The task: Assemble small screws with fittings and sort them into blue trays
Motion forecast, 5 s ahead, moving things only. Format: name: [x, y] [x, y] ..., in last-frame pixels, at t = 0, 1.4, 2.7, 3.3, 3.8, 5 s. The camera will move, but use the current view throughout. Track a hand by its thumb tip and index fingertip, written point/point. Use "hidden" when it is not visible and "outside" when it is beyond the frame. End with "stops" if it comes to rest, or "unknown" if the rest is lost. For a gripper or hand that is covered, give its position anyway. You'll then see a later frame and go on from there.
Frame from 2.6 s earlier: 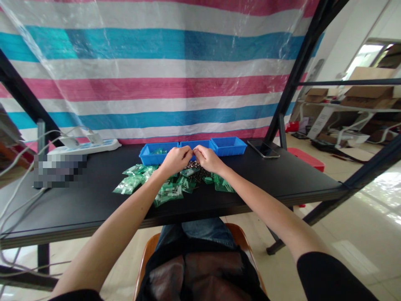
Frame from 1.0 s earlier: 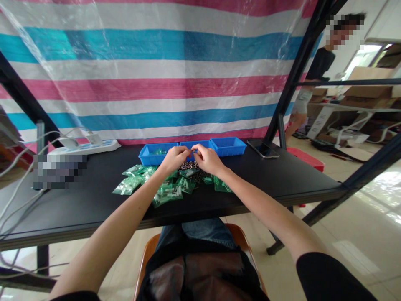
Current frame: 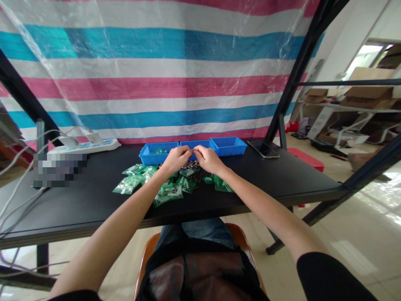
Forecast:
small metal screw with fitting: [192, 151] [192, 152] [191, 152] [191, 151] [206, 141] hidden
left hand: [191, 152]/[189, 158] [190, 151]/[188, 159] [189, 149]/[187, 157] [190, 150]/[190, 155] [191, 153]/[192, 153] [190, 164]/[194, 164]
right hand: [194, 151]/[191, 153] [194, 153]/[191, 152] [191, 154]/[190, 153] [192, 153]/[190, 153] [206, 143]/[205, 141] [199, 161]/[198, 163]

